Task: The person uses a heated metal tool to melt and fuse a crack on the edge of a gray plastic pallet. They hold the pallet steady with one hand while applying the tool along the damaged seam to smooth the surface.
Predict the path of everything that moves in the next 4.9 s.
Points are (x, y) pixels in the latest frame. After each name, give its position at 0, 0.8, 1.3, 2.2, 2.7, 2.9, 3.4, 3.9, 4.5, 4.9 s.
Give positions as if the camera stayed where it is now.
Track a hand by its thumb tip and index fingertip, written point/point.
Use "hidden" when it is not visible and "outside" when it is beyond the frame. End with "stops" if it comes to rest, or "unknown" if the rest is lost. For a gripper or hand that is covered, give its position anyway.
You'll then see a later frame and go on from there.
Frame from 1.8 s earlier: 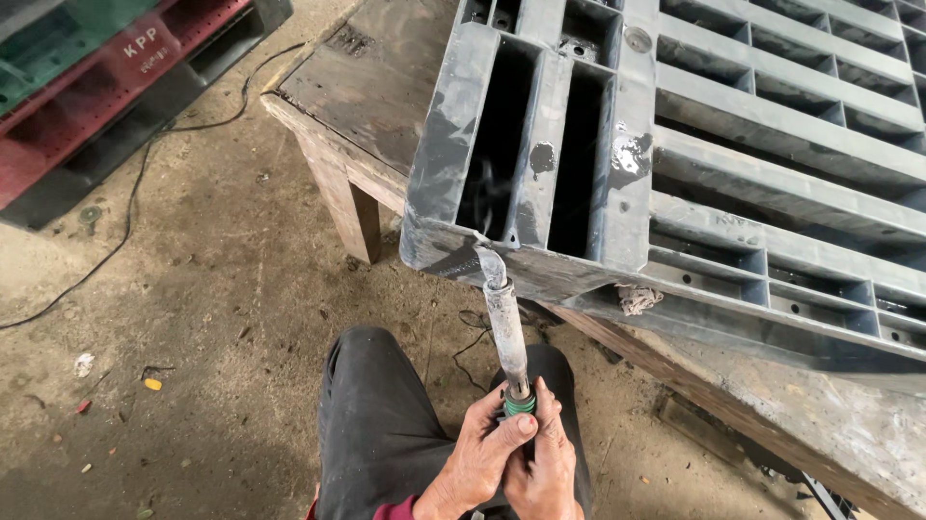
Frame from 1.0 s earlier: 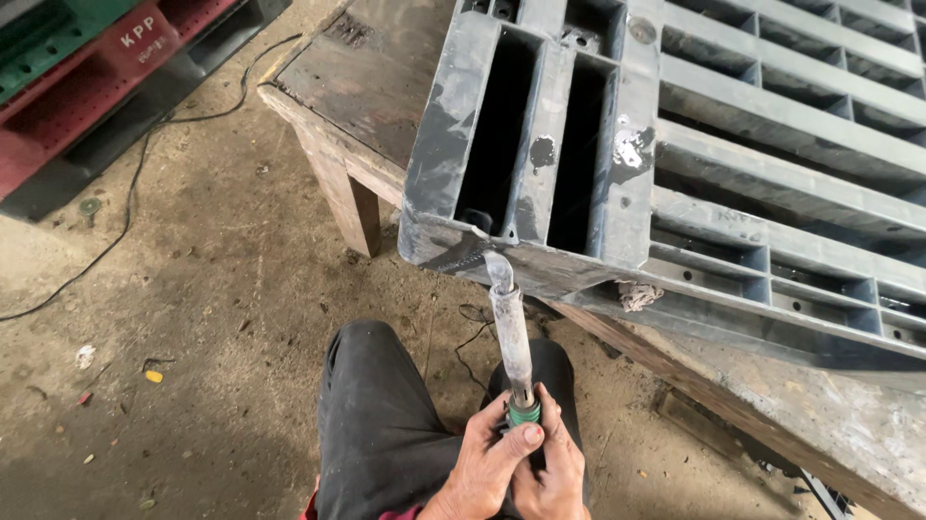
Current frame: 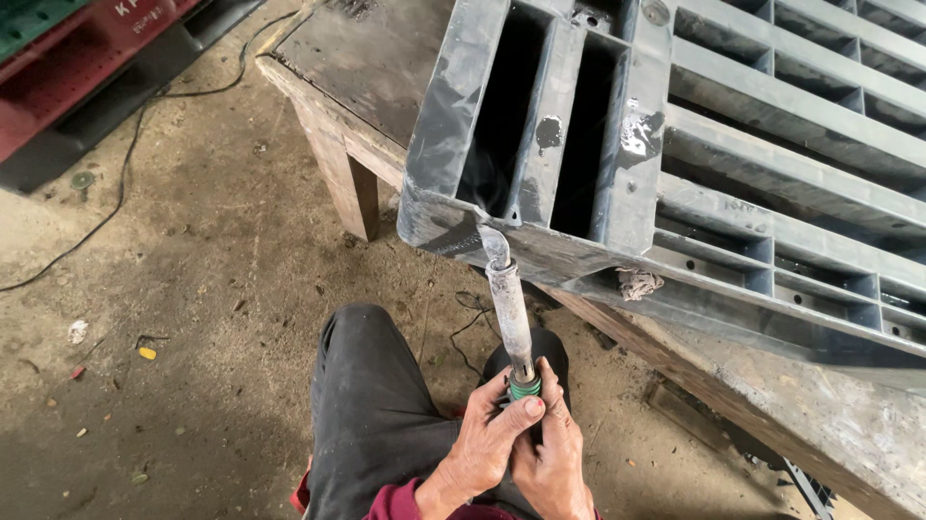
soldering iron with green and black handle: (517, 339) (515, 339) (512, 337) (499, 338) (498, 339) (514, 350) (501, 340) stops
left hand: (539, 401)/(549, 387) (537, 399)/(548, 386) (536, 399)/(546, 383) (518, 397)/(528, 378) (520, 399)/(523, 385) (531, 413)/(530, 403) (524, 399)/(529, 384) stops
right hand: (523, 417)/(548, 364) (519, 413)/(545, 362) (518, 415)/(542, 362) (497, 406)/(524, 358) (493, 411)/(522, 359) (504, 418)/(532, 371) (499, 411)/(526, 358) stops

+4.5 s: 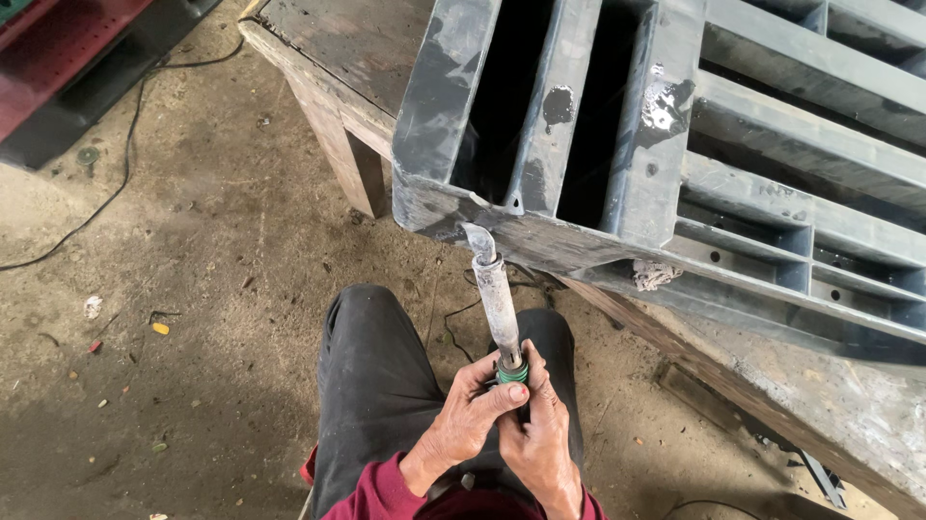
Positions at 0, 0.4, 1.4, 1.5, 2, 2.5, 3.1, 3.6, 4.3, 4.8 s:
right hand: (508, 395)/(529, 344) (507, 396)/(527, 345) (503, 395)/(528, 348) (503, 395)/(528, 348) (508, 392)/(538, 342) (515, 392)/(541, 341) (520, 394)/(542, 341) (523, 397)/(545, 342) (528, 397)/(544, 342) (516, 392)/(532, 341)

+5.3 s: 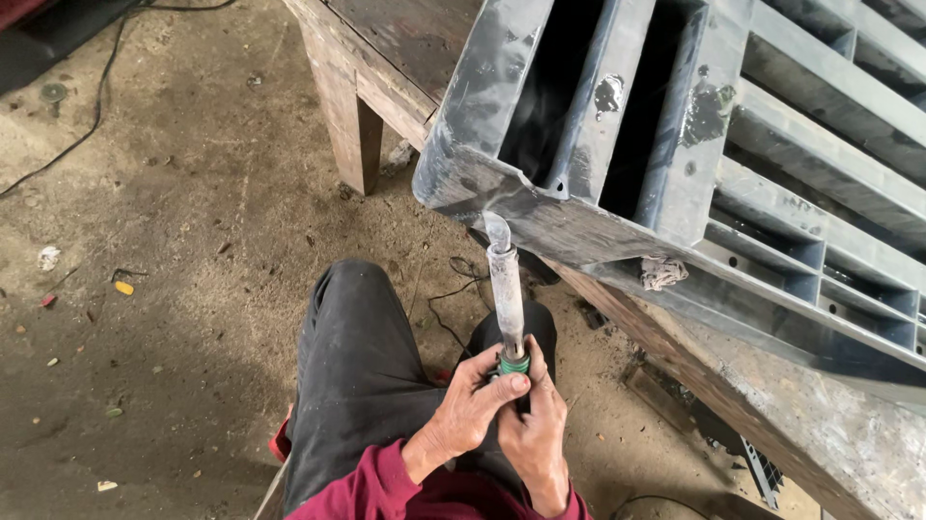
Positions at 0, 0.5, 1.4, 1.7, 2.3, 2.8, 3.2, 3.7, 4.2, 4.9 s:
left hand: (523, 380)/(531, 368) (521, 374)/(531, 365) (518, 370)/(534, 357) (523, 370)/(536, 356) (530, 371)/(541, 358) (535, 371)/(547, 357) (534, 372)/(542, 360) (515, 366)/(527, 353) (517, 366)/(529, 352) (525, 366)/(537, 352)
right hand: (509, 387)/(531, 340) (504, 380)/(528, 333) (511, 381)/(534, 332) (512, 379)/(537, 334) (517, 377)/(545, 333) (519, 374)/(551, 331) (518, 372)/(546, 329) (501, 374)/(524, 328) (504, 373)/(531, 329) (511, 371)/(540, 327)

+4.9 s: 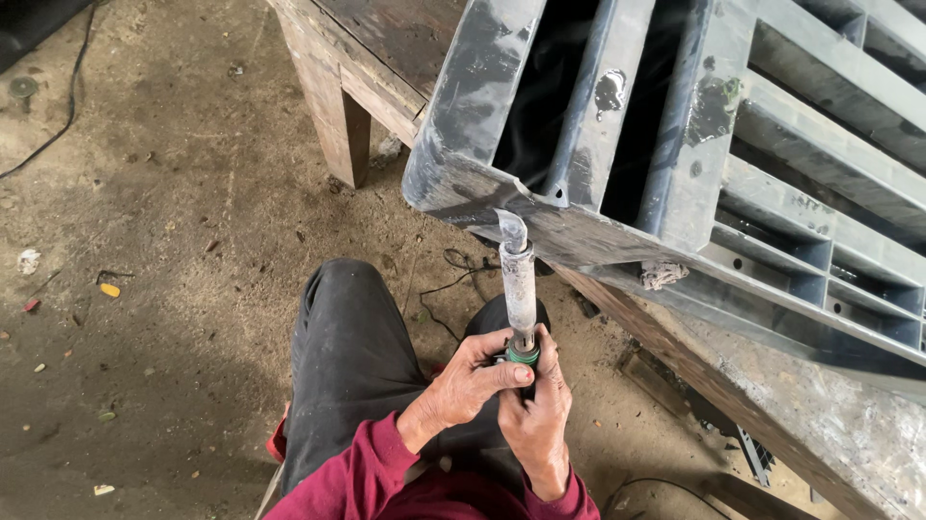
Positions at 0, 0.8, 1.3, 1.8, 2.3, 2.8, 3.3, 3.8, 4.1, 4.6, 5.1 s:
soldering iron with green and black handle: (521, 318) (489, 320) (495, 315) (498, 313) (502, 316) (503, 315) (504, 316) (506, 315) (510, 315) (499, 314) (492, 308)
left hand: (529, 373)/(541, 356) (507, 369)/(520, 356) (509, 365)/(521, 351) (514, 361)/(526, 352) (516, 362)/(528, 352) (517, 361)/(529, 351) (517, 362)/(527, 352) (519, 363)/(526, 353) (520, 362)/(529, 352) (515, 361)/(527, 347) (510, 356)/(520, 344)
right hand: (513, 372)/(544, 328) (490, 373)/(512, 334) (498, 368)/(518, 328) (505, 369)/(525, 327) (507, 368)/(527, 326) (508, 367)/(529, 326) (509, 366)/(532, 324) (509, 363)/(533, 324) (509, 363)/(537, 323) (509, 368)/(523, 325) (501, 362)/(516, 318)

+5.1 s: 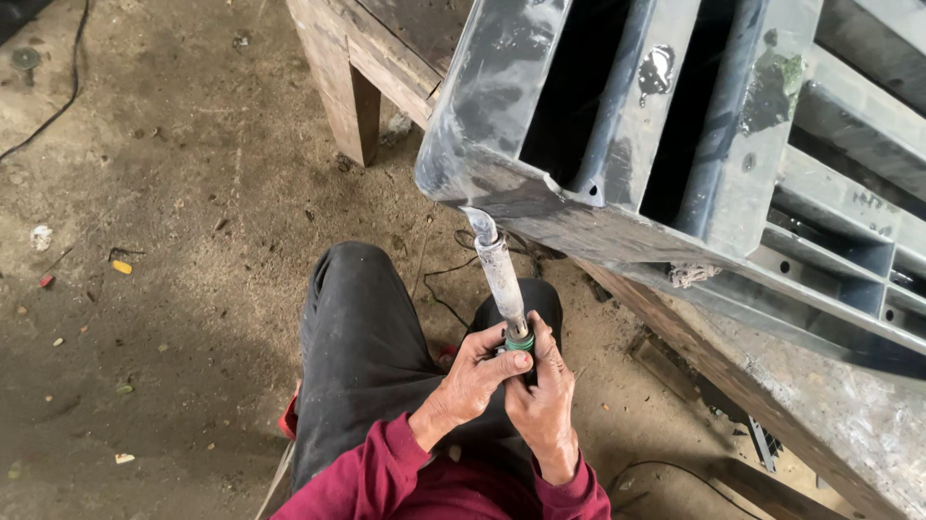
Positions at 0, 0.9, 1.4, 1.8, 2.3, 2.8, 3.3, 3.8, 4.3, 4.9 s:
soldering iron with green and black handle: (509, 305) (506, 304) (504, 303) (505, 305) (503, 307) (500, 306) (502, 333) (504, 315) (519, 318) (503, 317)
left hand: (528, 357)/(538, 343) (522, 355)/(536, 340) (523, 355)/(538, 340) (522, 355)/(536, 340) (518, 360)/(532, 345) (514, 361)/(527, 348) (511, 390)/(524, 379) (518, 368)/(526, 361) (530, 373)/(543, 358) (521, 369)/(535, 358)
right hand: (517, 359)/(534, 315) (513, 357)/(532, 313) (512, 356)/(532, 315) (512, 357)/(531, 315) (508, 364)/(530, 317) (506, 366)/(528, 319) (501, 395)/(523, 346) (510, 378)/(529, 332) (521, 374)/(543, 329) (513, 378)/(534, 331)

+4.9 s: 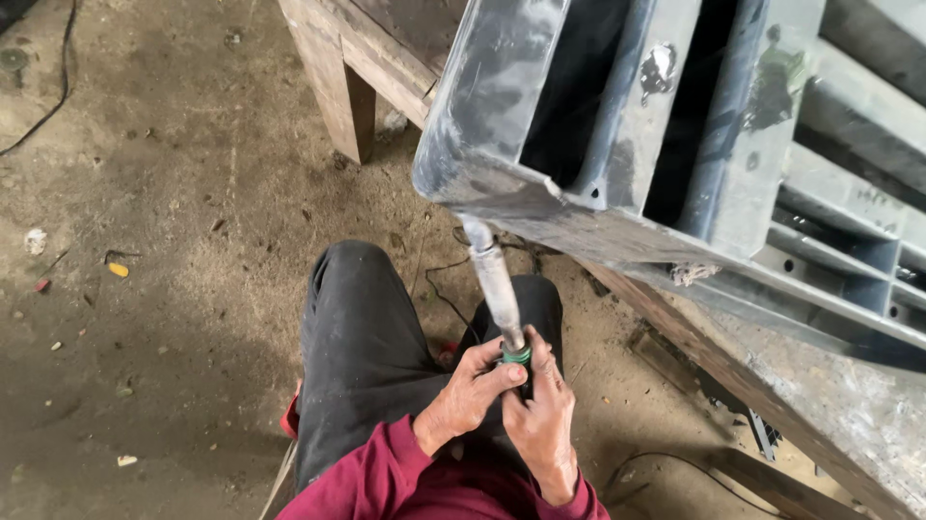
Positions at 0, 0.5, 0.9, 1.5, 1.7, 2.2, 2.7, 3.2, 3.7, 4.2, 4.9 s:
soldering iron with green and black handle: (505, 315) (507, 314) (502, 311) (530, 317) (532, 319) (508, 311) (524, 315) (530, 317) (519, 313) (537, 331) (529, 313)
left hand: (524, 368)/(538, 356) (523, 368)/(535, 355) (518, 366)/(532, 352) (541, 374)/(550, 361) (542, 379)/(550, 366) (526, 371)/(542, 359) (537, 374)/(548, 362) (542, 379)/(554, 361) (539, 375)/(558, 349) (557, 405)/(576, 372) (550, 380)/(570, 358)
right hand: (515, 376)/(536, 329) (515, 374)/(534, 328) (512, 370)/(531, 322) (530, 373)/(553, 329) (529, 378)/(553, 330) (518, 378)/(541, 329) (525, 375)/(553, 330) (527, 377)/(551, 330) (534, 379)/(553, 326) (551, 415)/(571, 350) (548, 397)/(567, 333)

